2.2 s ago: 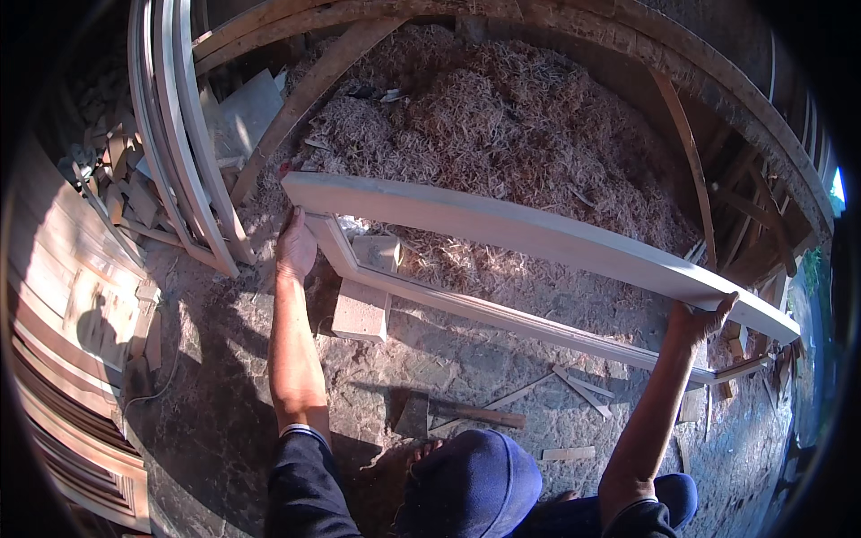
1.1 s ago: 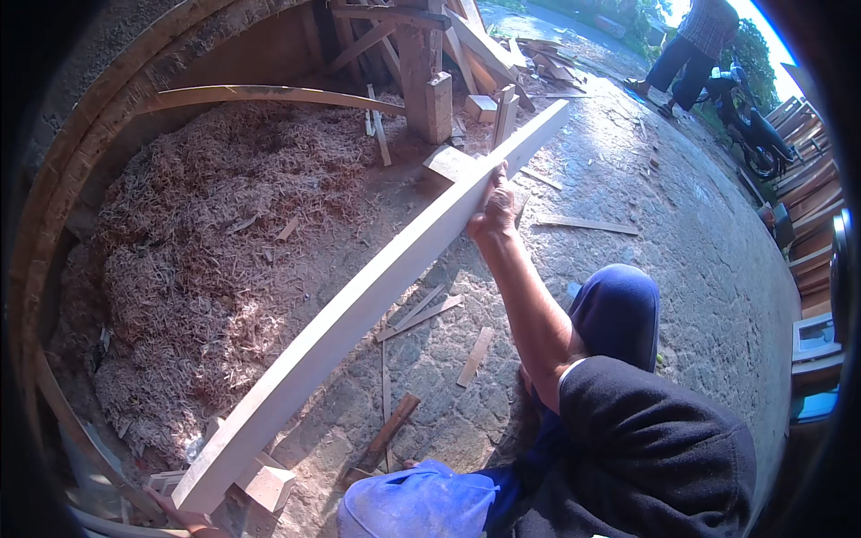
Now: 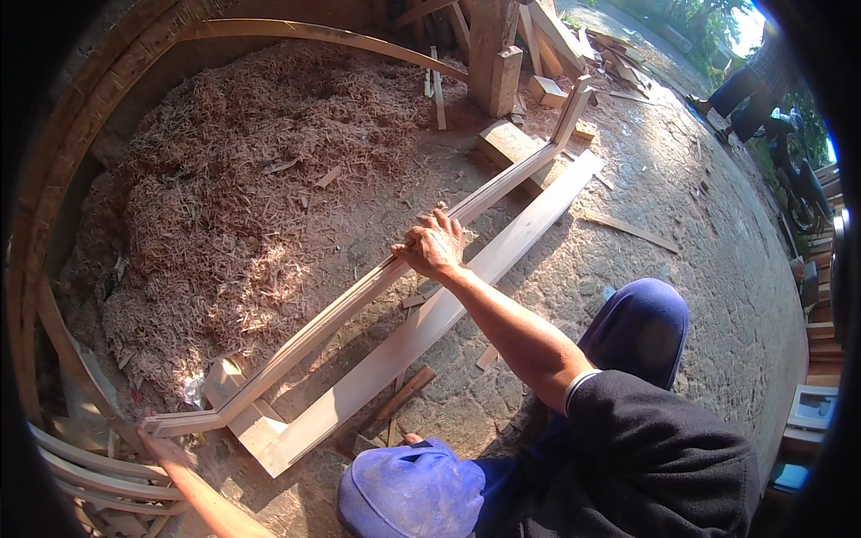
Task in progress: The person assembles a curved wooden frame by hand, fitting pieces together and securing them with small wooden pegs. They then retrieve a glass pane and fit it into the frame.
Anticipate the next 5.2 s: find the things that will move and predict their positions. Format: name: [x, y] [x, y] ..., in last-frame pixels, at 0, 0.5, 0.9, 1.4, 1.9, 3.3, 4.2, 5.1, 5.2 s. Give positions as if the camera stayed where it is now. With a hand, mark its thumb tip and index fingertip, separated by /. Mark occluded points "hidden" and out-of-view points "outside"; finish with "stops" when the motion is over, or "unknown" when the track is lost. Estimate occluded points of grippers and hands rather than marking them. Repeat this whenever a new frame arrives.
U-shaped grooved wooden frame: [387, 273] [368, 288] [366, 296] [368, 297] [367, 296] [457, 221] [459, 217] stops
left hand: [135, 426]/[143, 410] [140, 425]/[144, 410] [166, 379]/[133, 367] [184, 356]/[155, 325] [173, 361]/[143, 328] [368, 305]/[354, 294] [378, 298]/[355, 250] [373, 471]/[380, 456] [379, 470]/[384, 454]
right hand: [400, 248]/[408, 240] [446, 255]/[406, 225] [443, 246]/[433, 231] [442, 250]/[433, 236] [437, 257]/[428, 242] [509, 91]/[525, 99] [532, 396]/[544, 392] [518, 412]/[521, 408] [509, 408]/[513, 403]

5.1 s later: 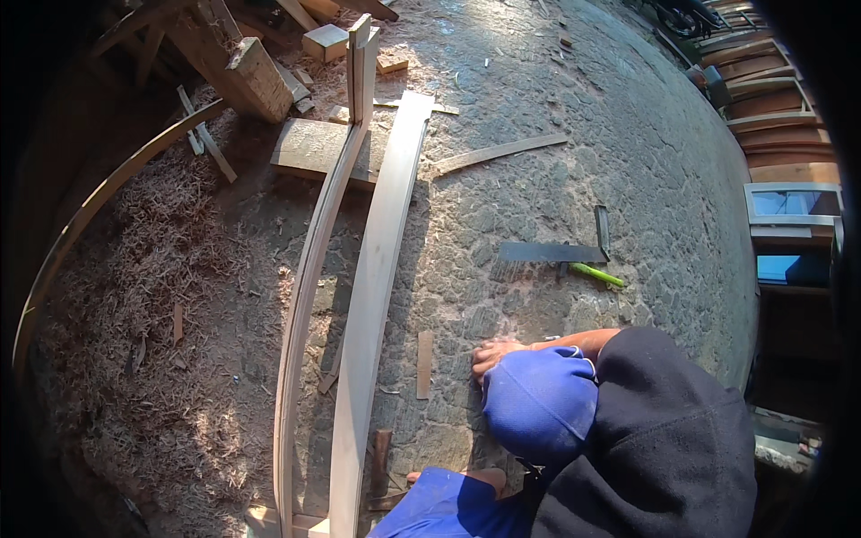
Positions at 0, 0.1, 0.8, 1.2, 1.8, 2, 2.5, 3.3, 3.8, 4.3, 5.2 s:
left hand: outside outside outside/[559, 515] [539, 450]/[495, 445] [766, 249]/[749, 250] [760, 228]/[746, 229] [781, 211]/[773, 210] [781, 238]/[776, 239] [817, 244]/[814, 245] [833, 247]/[830, 244] unknown
right hand: [483, 384]/[484, 375] [473, 388]/[474, 378] [660, 450]/[653, 447] [627, 516]/[618, 518] [772, 391]/[768, 389] [774, 373]/[771, 369] [773, 360]/[766, 363] [835, 284]/[835, 284] unknown

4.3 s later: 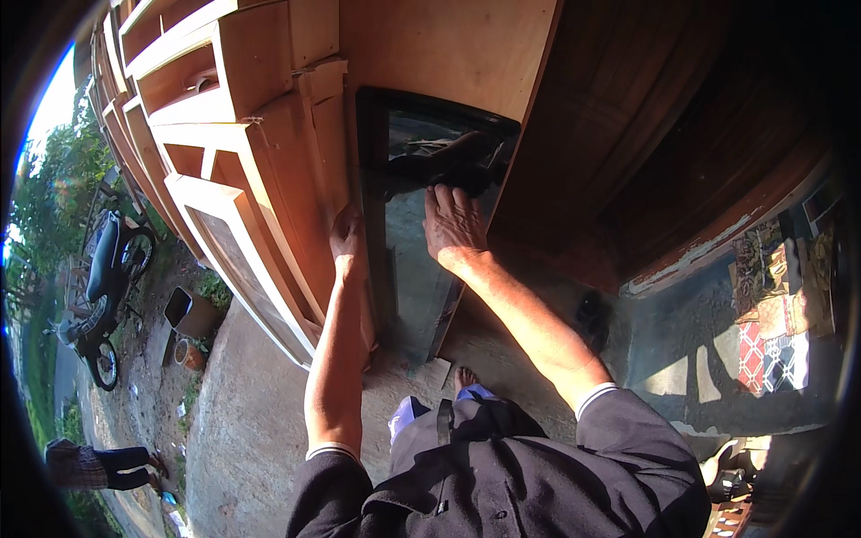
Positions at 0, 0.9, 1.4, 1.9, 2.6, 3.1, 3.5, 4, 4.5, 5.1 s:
long clear glass pane: [408, 276] [417, 277] [409, 278] [405, 297] [430, 331] [404, 292] [302, 366] [293, 523] outside outside
left hand: [356, 211]/[353, 204] [387, 178]/[353, 186] [379, 181]/[350, 187] [369, 205]/[356, 206] [384, 285]/[385, 284] [340, 311]/[349, 312] [149, 517]/[171, 482] unknown
right hand: [429, 222]/[432, 190] [453, 253]/[464, 222] [444, 254]/[457, 226] [429, 258]/[434, 243] [455, 305]/[451, 301] [469, 288]/[448, 262] [426, 409]/[402, 367] [392, 499]/[391, 495] outside outside

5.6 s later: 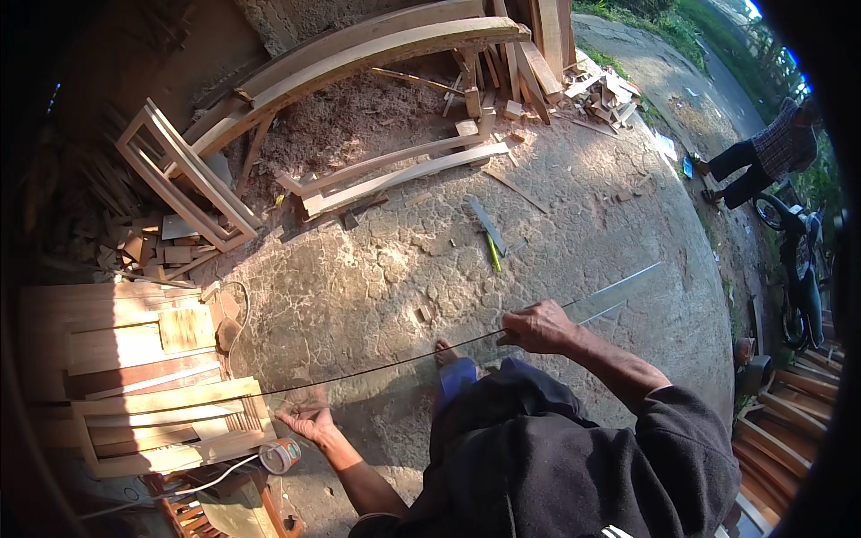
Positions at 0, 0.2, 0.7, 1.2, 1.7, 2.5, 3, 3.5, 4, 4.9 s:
long clear glass pane: [451, 363] [411, 300] [388, 197] [366, 155] [382, 148] [391, 138] stops
left hand: [274, 409]/[286, 400] [240, 352]/[251, 351] [217, 271]/[231, 262] [229, 207]/[240, 211] [255, 189]/[262, 186] [274, 190]/[278, 186] [272, 195]/[281, 189] [275, 195]/[284, 189] [274, 195]/[285, 188] [278, 189]/[289, 184]
right hand: [500, 345]/[516, 330] [457, 276]/[475, 262] [380, 163]/[390, 154] [359, 126]/[367, 119] [367, 121]/[374, 113] [373, 132]/[381, 121] [377, 131]/[385, 120] stops

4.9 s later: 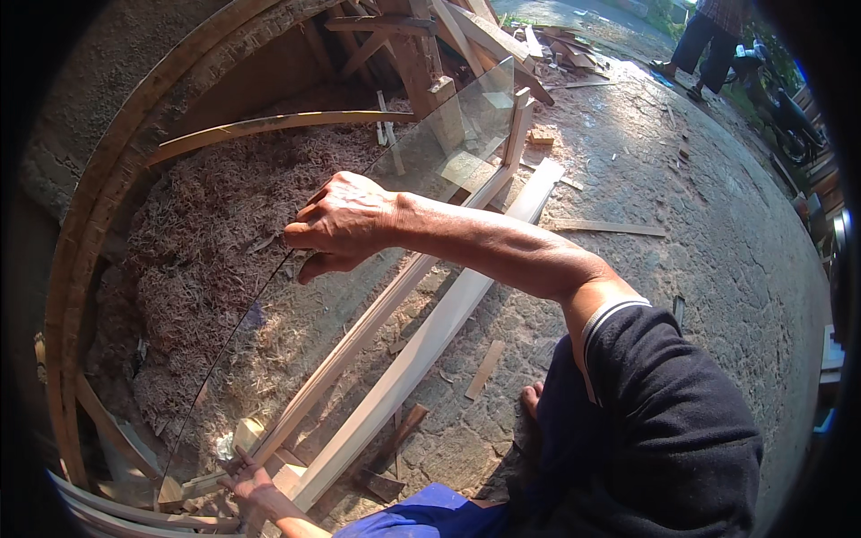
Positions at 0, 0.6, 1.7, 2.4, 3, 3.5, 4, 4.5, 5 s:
long clear glass pane: [343, 280] [279, 343] [292, 337] [296, 340] [357, 280] [359, 274] [360, 280] [344, 306] [362, 285]
left hand: [214, 478]/[222, 460] [219, 461]/[227, 445] [239, 450]/[248, 431] [239, 451]/[247, 431] [231, 455]/[242, 444] [228, 452]/[242, 447] [230, 452]/[241, 451] [223, 430]/[195, 435] [295, 332]/[289, 334]
right hand: [306, 281]/[314, 239] [314, 254]/[326, 216] [322, 262]/[332, 229] [325, 267]/[336, 234] [321, 287]/[330, 251] [326, 293]/[332, 256] [334, 297]/[340, 263] [338, 291]/[346, 261] [340, 292]/[332, 261]

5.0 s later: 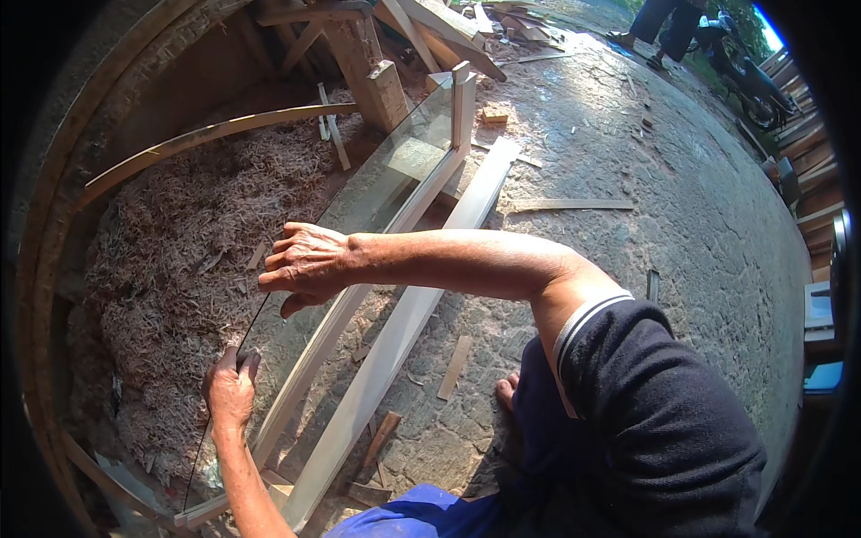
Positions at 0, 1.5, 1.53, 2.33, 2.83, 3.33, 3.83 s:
U-shaped grooved wooden frame: [342, 309] [342, 309] [342, 309] [369, 271] [364, 280] [365, 271] [365, 272]
long clear glass pane: [312, 299] [340, 238] [339, 237] [328, 253] stops
left hand: [252, 356]/[247, 359] [239, 390]/[235, 397] [239, 391]/[234, 398] [236, 385]/[233, 389] [242, 382]/[238, 386] [238, 383]/[235, 388] [236, 380]/[231, 385]
right hand: [288, 312]/[274, 279] [505, 60]/[467, 67] [513, 59]/[474, 62] [419, 198]/[433, 212] [405, 210]/[405, 214] [403, 211]/[400, 214] [402, 213]/[395, 221]

